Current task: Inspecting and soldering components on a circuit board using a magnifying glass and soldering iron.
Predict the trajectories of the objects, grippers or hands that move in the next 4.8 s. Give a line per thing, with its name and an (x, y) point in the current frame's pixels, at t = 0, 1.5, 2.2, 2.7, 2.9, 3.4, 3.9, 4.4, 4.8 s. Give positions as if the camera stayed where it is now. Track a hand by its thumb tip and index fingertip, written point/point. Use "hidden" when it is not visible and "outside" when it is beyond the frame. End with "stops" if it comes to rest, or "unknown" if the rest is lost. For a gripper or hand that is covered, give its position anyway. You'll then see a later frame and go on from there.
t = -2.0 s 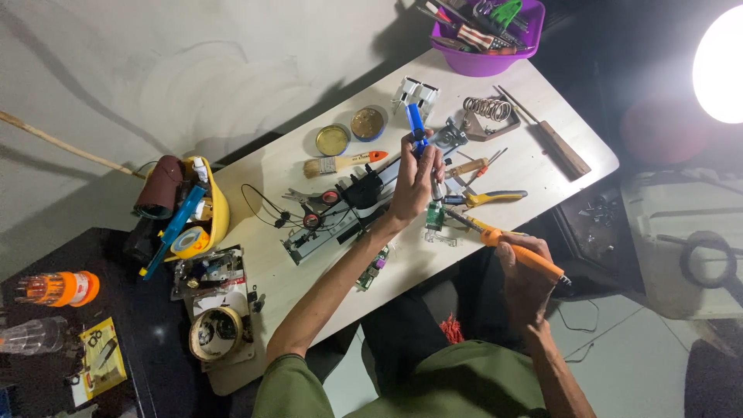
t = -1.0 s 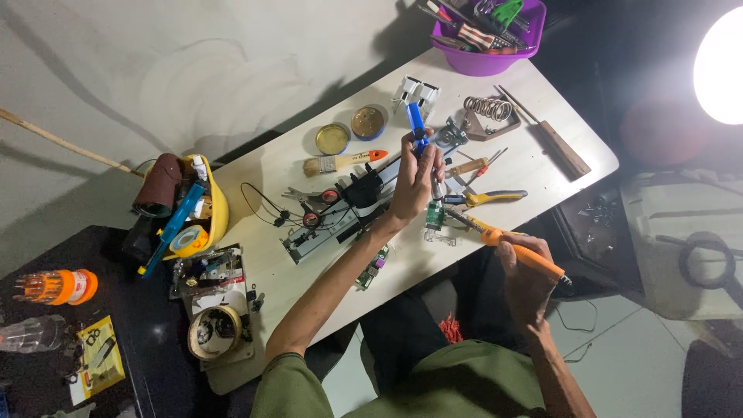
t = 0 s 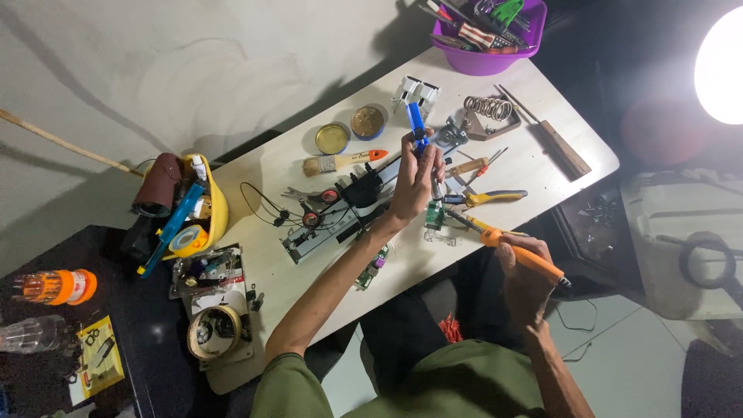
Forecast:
right hand: (504, 242)/(509, 237) (505, 241)/(512, 236) (509, 239)/(513, 233) (519, 230)/(519, 226) stops

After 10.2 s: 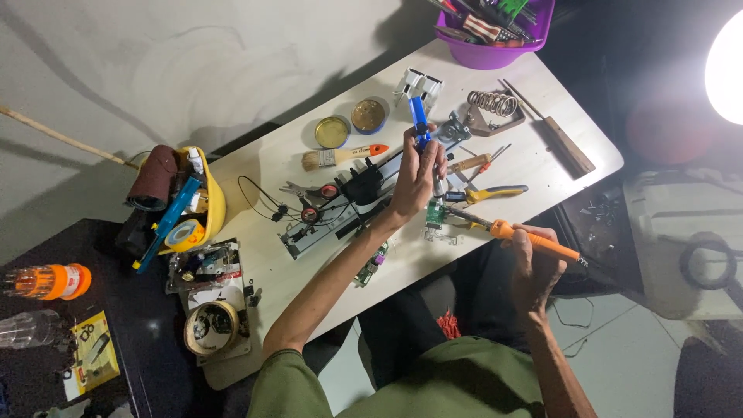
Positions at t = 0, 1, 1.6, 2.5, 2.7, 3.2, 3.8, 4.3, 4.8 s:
orange soldering iron: (517, 235) (517, 234) (516, 234) (514, 236) (515, 237) (513, 236) (534, 242) (583, 244) (593, 185)
blue desoldering pump: (424, 137) (424, 138) (422, 135) (426, 137) (427, 138) (433, 139) (416, 127) (415, 163) (419, 181)
left hand: (433, 145)/(436, 131) (433, 145)/(436, 130) (432, 143)/(434, 126) (434, 145)/(438, 129) (435, 146)/(440, 130) (441, 150)/(448, 135) (420, 126)/(429, 112) (440, 191)/(429, 162) (432, 207)/(420, 197)
right hand: (520, 229)/(518, 223) (521, 229)/(519, 224) (521, 228)/(518, 224) (518, 230)/(518, 223) (517, 231)/(516, 224) (516, 232)/(517, 226) (544, 236)/(536, 232) (602, 244)/(596, 245) (610, 181)/(608, 175)

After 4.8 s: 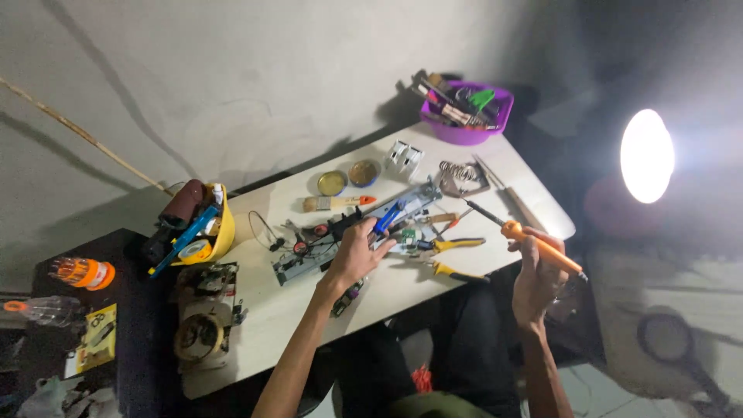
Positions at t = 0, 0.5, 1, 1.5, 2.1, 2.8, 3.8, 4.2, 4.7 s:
orange soldering iron: (525, 238) (513, 192) (488, 179) (494, 186) stops
blue desoldering pump: (385, 222) (347, 280) (380, 243) (402, 221) (393, 211) (404, 275) (403, 262) stops
small green circuit board: (409, 236) (409, 236) (409, 236) (408, 233) (406, 230) (412, 259) (408, 253) stops
left hand: (394, 244)/(386, 236) (367, 294)/(362, 277) (393, 261)/(383, 251) (411, 238)/(397, 236) (412, 233)/(396, 222) (402, 274)/(405, 273) (400, 269)/(398, 266) (401, 272)/(401, 268) (405, 279)/(401, 266)
right hand: (530, 234)/(531, 229) (510, 185)/(508, 188) (481, 175)/(485, 171) (469, 220)/(480, 204) (479, 264)/(480, 251) (456, 276)/(454, 271) (443, 278)/(462, 269) (443, 279)/(462, 269) (445, 281)/(459, 252)

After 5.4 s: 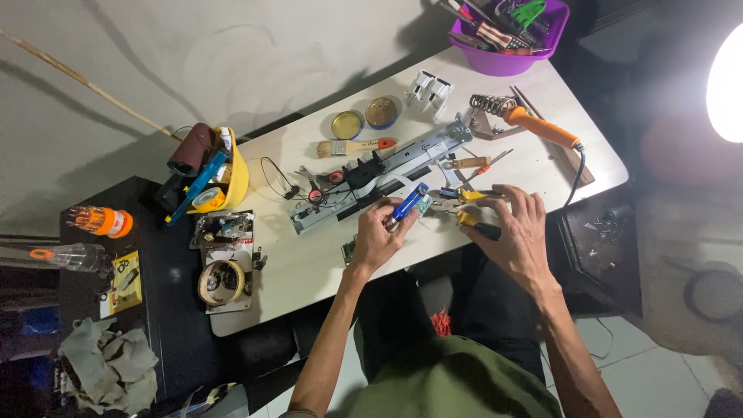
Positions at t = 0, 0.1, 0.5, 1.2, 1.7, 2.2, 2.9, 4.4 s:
blue desoldering pump: (405, 207) (405, 206) (406, 199) (411, 203) (412, 202) (391, 215) (339, 247) (303, 163)
left hand: (416, 215)/(410, 215) (418, 215)/(411, 217) (413, 211)/(407, 216) (417, 213)/(411, 208) (421, 212)/(411, 206) (398, 228)/(388, 224) (344, 264)/(334, 251) (306, 174)/(303, 170)
right hand: (465, 232)/(480, 204) (458, 234)/(476, 202) (462, 232)/(481, 212) (462, 232)/(480, 220) (465, 233)/(480, 219) (465, 233)/(482, 213) (461, 239)/(478, 197) (455, 240)/(474, 194)

